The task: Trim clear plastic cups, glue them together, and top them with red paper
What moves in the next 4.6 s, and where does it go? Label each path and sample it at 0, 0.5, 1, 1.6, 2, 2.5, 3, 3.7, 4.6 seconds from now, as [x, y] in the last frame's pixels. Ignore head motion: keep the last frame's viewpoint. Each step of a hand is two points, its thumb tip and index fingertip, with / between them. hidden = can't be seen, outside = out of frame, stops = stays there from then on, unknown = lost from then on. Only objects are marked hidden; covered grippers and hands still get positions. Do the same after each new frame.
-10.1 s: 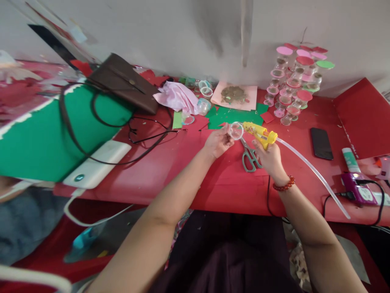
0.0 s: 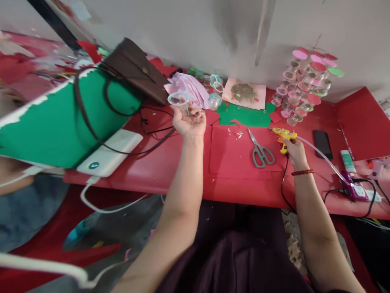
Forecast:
small clear plastic cup: [180, 101] [158, 100] [175, 93] [250, 125] [252, 128] [253, 129] [252, 129] [232, 131] [208, 153]
red paper square: [211, 118] [211, 118] [221, 104] [258, 124] [258, 125] [257, 128] [254, 127] [234, 131] [209, 153]
left hand: [172, 102]/[183, 98] [149, 107]/[162, 92] [168, 93]/[184, 95] [251, 129]/[251, 117] [253, 133]/[255, 120] [248, 122]/[249, 113] [254, 131]/[248, 121] [231, 125]/[231, 117] [210, 147]/[211, 134]

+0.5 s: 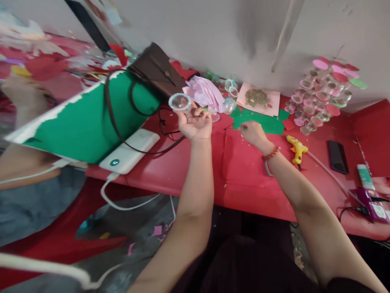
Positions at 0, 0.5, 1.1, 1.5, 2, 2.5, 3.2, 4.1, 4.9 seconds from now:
small clear plastic cup: [180, 103] [197, 98] [268, 133] [269, 136] [270, 137] [268, 137] [247, 137] [221, 157] [222, 158]
red paper square: [224, 121] [238, 110] [278, 134] [277, 134] [275, 137] [272, 135] [249, 137] [222, 157] [223, 163]
left hand: [170, 109]/[183, 96] [190, 97]/[204, 99] [267, 137]/[268, 125] [269, 141]/[271, 128] [266, 130]/[265, 120] [270, 139]/[264, 128] [247, 131]/[246, 123] [224, 152]/[225, 138] [239, 139]/[235, 124]
right hand: [240, 128]/[241, 132] [246, 111]/[245, 115] [282, 135]/[282, 142] [277, 138]/[281, 139] [272, 140]/[280, 133] unknown

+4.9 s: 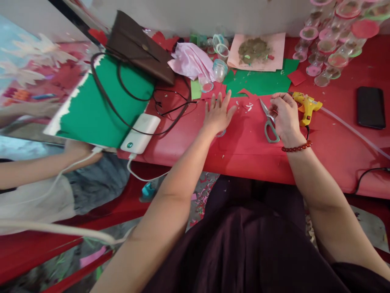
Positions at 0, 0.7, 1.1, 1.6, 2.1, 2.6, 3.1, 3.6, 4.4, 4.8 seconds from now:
small clear plastic cup: [221, 131] [220, 130] [217, 130] [235, 118] [257, 104] [260, 101] [257, 95] [257, 94] [264, 91] [261, 94]
red paper square: [223, 136] [221, 133] [218, 131] [256, 84] [260, 93] [263, 91] [264, 88] [263, 86] [269, 86] [266, 89]
left hand: [235, 108]/[229, 91] [228, 97]/[228, 89] [223, 132]/[222, 121] [250, 83]/[256, 82] [259, 89]/[257, 93] [260, 86]/[258, 92] [263, 95]/[255, 88] [264, 96]/[255, 87] [267, 97]/[254, 72] [261, 94]/[253, 77]
right hand: [269, 95]/[274, 99] [268, 95]/[273, 99] [266, 88]/[271, 99] [277, 85]/[270, 92] [263, 97]/[260, 92] [271, 90]/[268, 97] [273, 89]/[269, 95] [278, 85]/[269, 99] [272, 90]/[271, 94] [268, 93]/[271, 99]

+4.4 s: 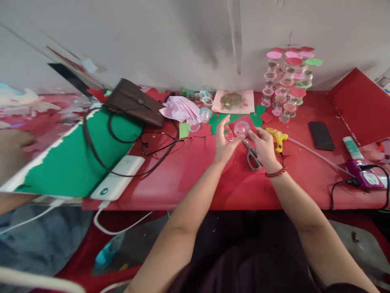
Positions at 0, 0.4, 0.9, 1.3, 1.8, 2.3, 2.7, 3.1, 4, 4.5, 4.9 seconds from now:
small clear plastic cup: [241, 129] [239, 131] [239, 134] [234, 128] [218, 121] [233, 128] [241, 131] [242, 133] [240, 131] stops
red paper square: [244, 126] [243, 128] [245, 129] [249, 127] [243, 135] [243, 142] stops
left hand: [244, 134]/[232, 117] [239, 133]/[232, 120] [247, 137]/[240, 126] [237, 130]/[234, 122] [216, 121]/[218, 116] [226, 122]/[232, 122] [238, 130]/[240, 126] [241, 133]/[241, 127] [239, 131]/[237, 125] [239, 130]/[236, 125] [239, 129]/[235, 117]
right hand: [247, 130]/[247, 131] [244, 132]/[248, 135] [247, 131]/[247, 134] [254, 127]/[254, 134] [248, 132]/[250, 135] [248, 130]/[247, 128] [238, 137]/[237, 138] [238, 138]/[240, 141] [244, 136]/[241, 141] [243, 137]/[239, 141] [244, 135]/[244, 142]

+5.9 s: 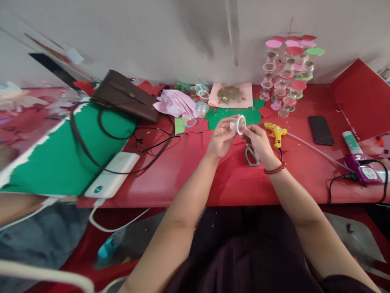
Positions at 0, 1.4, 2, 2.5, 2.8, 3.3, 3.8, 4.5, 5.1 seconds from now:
small clear plastic cup: [239, 125] [233, 126] [237, 129] [240, 132] [242, 133] [240, 132] [239, 129] [244, 133] [240, 133]
left hand: [236, 130]/[233, 120] [228, 127]/[228, 117] [234, 130]/[234, 120] [246, 136]/[245, 125] [249, 138]/[247, 127] [244, 136]/[244, 125] [244, 136]/[241, 123] [253, 142]/[248, 127] [246, 140]/[243, 127]
right hand: [239, 124]/[244, 134] [250, 125]/[252, 129] [242, 127]/[244, 131] [248, 133]/[242, 133] [248, 138]/[244, 138] [248, 131]/[245, 135] [246, 128]/[243, 126] [249, 134]/[245, 134] [249, 132]/[243, 130]

